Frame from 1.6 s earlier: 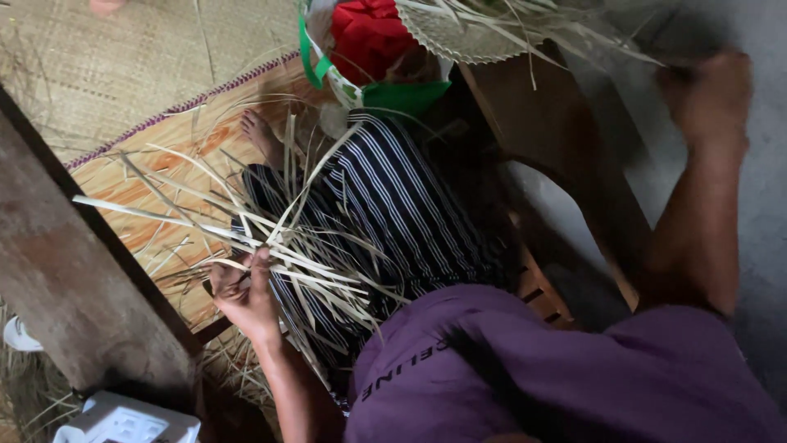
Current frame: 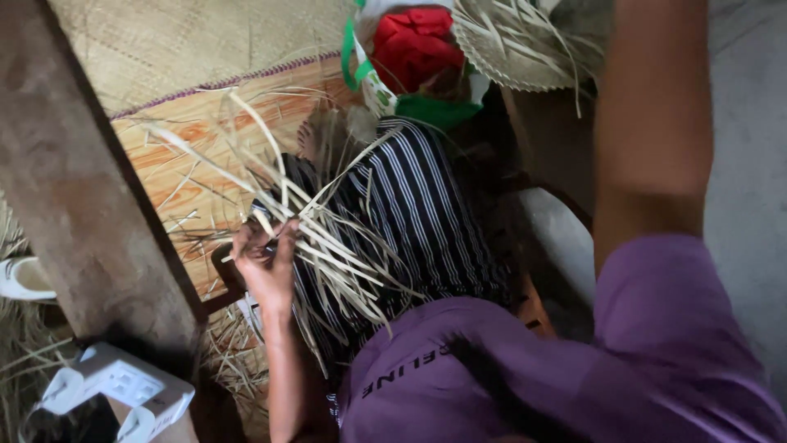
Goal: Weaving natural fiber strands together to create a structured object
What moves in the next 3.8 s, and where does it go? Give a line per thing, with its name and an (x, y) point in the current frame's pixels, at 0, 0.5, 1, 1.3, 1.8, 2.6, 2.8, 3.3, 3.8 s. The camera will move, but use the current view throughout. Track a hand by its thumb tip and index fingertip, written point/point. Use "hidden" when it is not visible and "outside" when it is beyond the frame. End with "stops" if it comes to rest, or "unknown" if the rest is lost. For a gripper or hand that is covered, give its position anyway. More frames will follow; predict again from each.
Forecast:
partly woven bundle of pale fiber strips: (303, 224) (293, 226) (295, 247) (298, 248) (296, 255) (303, 247) (304, 245) (291, 259) (298, 258)
pair of long pale fiber strips: hidden (298, 98) (248, 202) (210, 239) (226, 273) (220, 270) (216, 285) (302, 225) (305, 203)
left hand: (300, 226)/(291, 225) (284, 223)/(266, 213) (224, 250)/(250, 228) (195, 257)/(241, 216) (135, 247)/(167, 255) (323, 280)/(323, 288) (298, 273)/(296, 277) (298, 260)/(282, 234) (304, 196)/(292, 180)

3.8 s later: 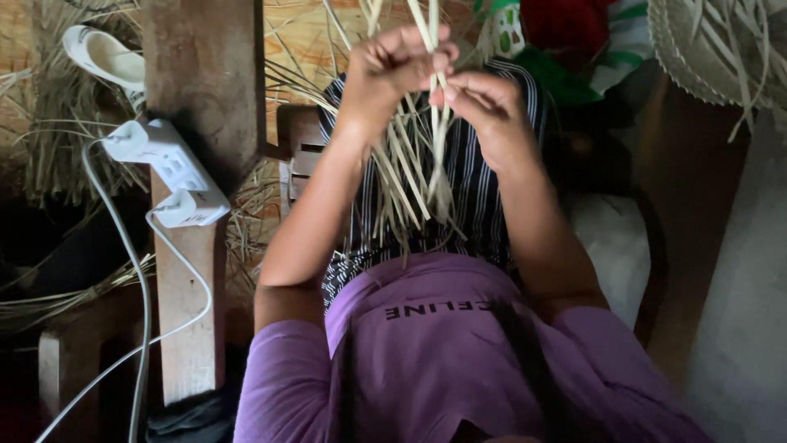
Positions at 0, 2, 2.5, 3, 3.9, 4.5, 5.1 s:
partly woven bundle of pale fiber strips: (396, 133) (396, 133) (396, 133) (396, 133) (386, 130) (386, 123) (386, 120)
pair of long pale fiber strips: (437, 76) (546, 55) hidden hidden hidden hidden hidden
left hand: (444, 65)/(445, 40) (522, 76)/(527, 97) (484, 170)/(496, 159) (407, 182)/(400, 180) (386, 127)/(368, 114) (384, 115)/(381, 120) (389, 116)/(384, 121)

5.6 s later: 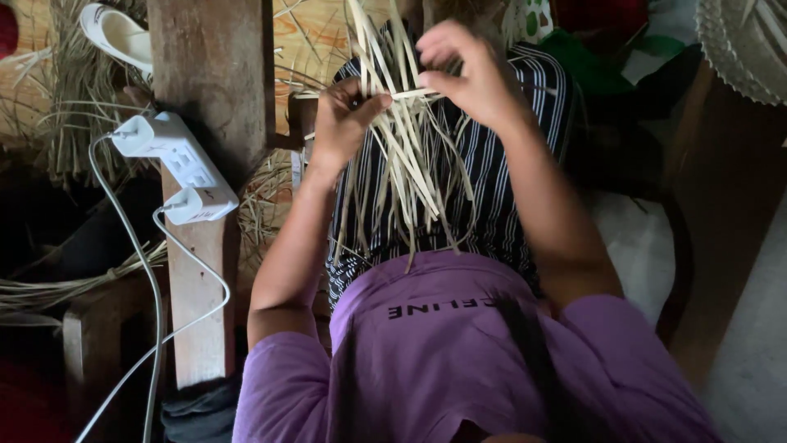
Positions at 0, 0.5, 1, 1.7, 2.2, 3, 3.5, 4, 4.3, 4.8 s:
right hand: (423, 75)/(424, 57) (415, 118)/(382, 100) (402, 109)/(393, 97) (394, 117)/(392, 108) (401, 113)/(399, 106) (392, 120)/(394, 111) (429, 118)/(412, 83) (430, 78)/(419, 77) (388, 89)/(407, 101) (386, 96)/(399, 97)

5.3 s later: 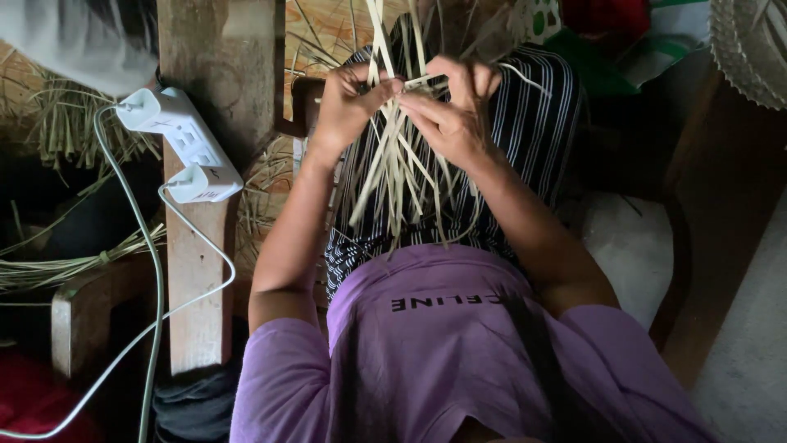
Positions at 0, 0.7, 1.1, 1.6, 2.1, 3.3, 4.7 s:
partly woven bundle of pale fiber strips: (402, 96) (413, 98) (419, 98) (412, 93) (410, 100) (421, 98) (417, 95)
left hand: (401, 86)/(404, 91) (414, 97)/(411, 85) (420, 95)/(409, 92) (416, 86)/(420, 77) (410, 95)/(417, 83) (426, 94)/(416, 93) (415, 84)/(412, 88)
right hand: (397, 102)/(405, 92) (415, 84)/(412, 88) (419, 58)/(438, 71) (408, 76)/(426, 81) (408, 106)/(417, 102) (430, 67)/(429, 63) (426, 82)/(421, 82)

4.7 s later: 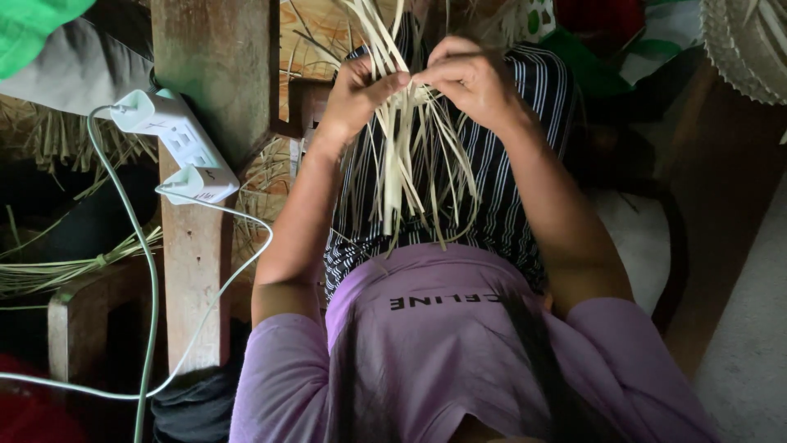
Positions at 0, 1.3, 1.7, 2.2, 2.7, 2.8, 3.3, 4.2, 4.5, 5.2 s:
partly woven bundle of pale fiber strips: (413, 91) (412, 91) (414, 92) (423, 78) (416, 77) (417, 76) (422, 88) (393, 83) (397, 83) (407, 81)
left hand: (411, 79)/(408, 84) (416, 90)/(407, 63) (418, 85)/(389, 97) (424, 65)/(412, 70) (422, 68)/(406, 71) (421, 68)/(400, 66) (430, 76)/(423, 78) (363, 88)/(350, 52) (370, 88)/(362, 66) (376, 76)/(376, 75)
right hand: (421, 77)/(417, 78) (424, 89)/(419, 80) (520, 107)/(537, 77) (588, 215)/(595, 198) (568, 195)/(568, 176) (569, 199)/(568, 179) (569, 198)/(562, 178) (422, 62)/(417, 56) (423, 60)/(417, 59) (430, 57)/(431, 60)

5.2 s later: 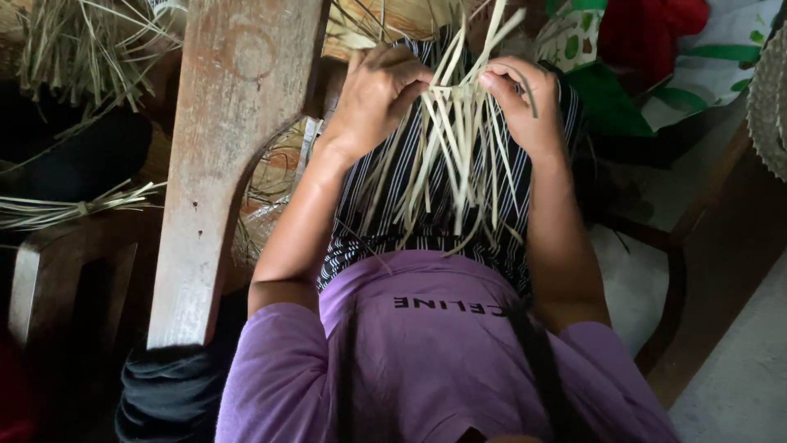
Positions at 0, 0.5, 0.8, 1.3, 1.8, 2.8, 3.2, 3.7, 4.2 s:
partly woven bundle of pale fiber strips: (455, 96) (460, 89) (459, 83) (450, 87) (447, 86) (443, 90) (447, 87) (440, 85) (430, 84)
left hand: (426, 85)/(426, 84) (447, 85)/(442, 84) (443, 72)/(434, 82) (443, 77)/(442, 81) (444, 85)/(445, 78) (443, 89)/(440, 94) (442, 82)/(442, 82) (427, 82)/(445, 74) (418, 75)/(435, 66)
right hand: (483, 76)/(481, 78) (481, 67)/(483, 77) (490, 66)/(491, 57) (446, 87)/(449, 76) (446, 73)/(451, 68) (443, 83)/(457, 81) (466, 85)/(453, 73) (448, 74)/(452, 68) (424, 85)/(427, 76)

